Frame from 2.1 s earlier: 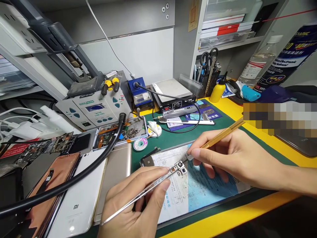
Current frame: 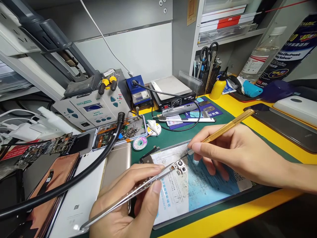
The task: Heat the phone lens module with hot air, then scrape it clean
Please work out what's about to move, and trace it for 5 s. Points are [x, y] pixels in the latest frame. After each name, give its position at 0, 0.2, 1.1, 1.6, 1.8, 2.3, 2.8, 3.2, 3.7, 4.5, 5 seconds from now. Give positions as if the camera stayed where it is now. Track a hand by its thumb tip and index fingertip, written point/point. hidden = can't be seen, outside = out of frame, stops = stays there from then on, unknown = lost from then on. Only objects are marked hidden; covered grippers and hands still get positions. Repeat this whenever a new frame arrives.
silver metal tweezers: [130, 196] [130, 199] [137, 193] stops
left hand: [157, 180]/[163, 175] [157, 181]/[165, 176] [159, 178]/[167, 172] stops

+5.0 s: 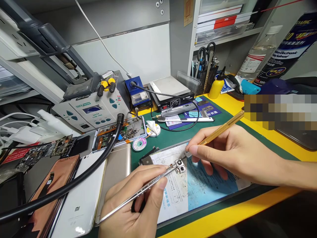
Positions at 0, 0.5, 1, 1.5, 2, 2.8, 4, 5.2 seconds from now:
right hand: [190, 159]/[193, 157] [189, 160]/[191, 159] [186, 158]/[189, 158] [185, 157]/[191, 158] [187, 157]/[191, 157] [184, 158]/[190, 158] [186, 156]/[191, 158] [188, 152]/[194, 155]

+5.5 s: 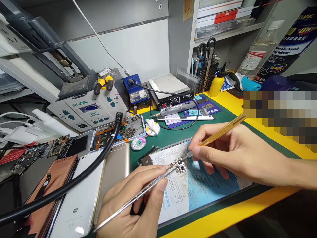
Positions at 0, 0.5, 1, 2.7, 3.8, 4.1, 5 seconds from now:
gold-handled craft knife: [216, 136] [216, 135] [216, 131] [210, 128] [210, 128] [210, 129] [214, 128]
right hand: [188, 152]/[195, 155] [187, 159]/[194, 156] [186, 160]/[192, 157] [182, 151]/[194, 155] [183, 152]/[193, 156] [183, 151]/[194, 156] [187, 156]/[195, 153]

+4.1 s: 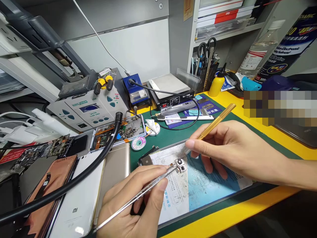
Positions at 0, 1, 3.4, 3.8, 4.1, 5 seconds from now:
gold-handled craft knife: [210, 129] [215, 128] [216, 134] [217, 135] stops
right hand: [183, 151]/[194, 156] [187, 156]/[195, 153] [185, 157]/[201, 157] [185, 156]/[201, 159] [184, 158]/[201, 158] [186, 157]/[197, 156]

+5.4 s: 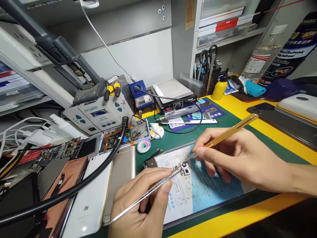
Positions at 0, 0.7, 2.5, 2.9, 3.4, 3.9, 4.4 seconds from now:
silver metal tweezers: [147, 194] [144, 187] hidden [133, 160] [143, 150] [142, 160] [141, 174]
gold-handled craft knife: [224, 136] [222, 134] hidden [204, 134] [215, 136] [218, 135] [221, 133]
right hand: [191, 160]/[200, 158] [196, 150]/[203, 153] unknown

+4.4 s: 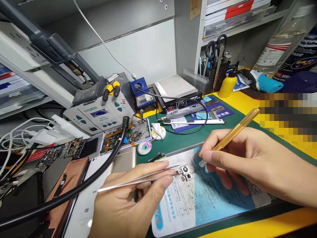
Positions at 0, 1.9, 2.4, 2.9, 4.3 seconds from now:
right hand: [197, 154]/[208, 167] [197, 154]/[207, 167] [197, 153]/[207, 167] [195, 155]/[203, 162] [192, 160]/[201, 165]

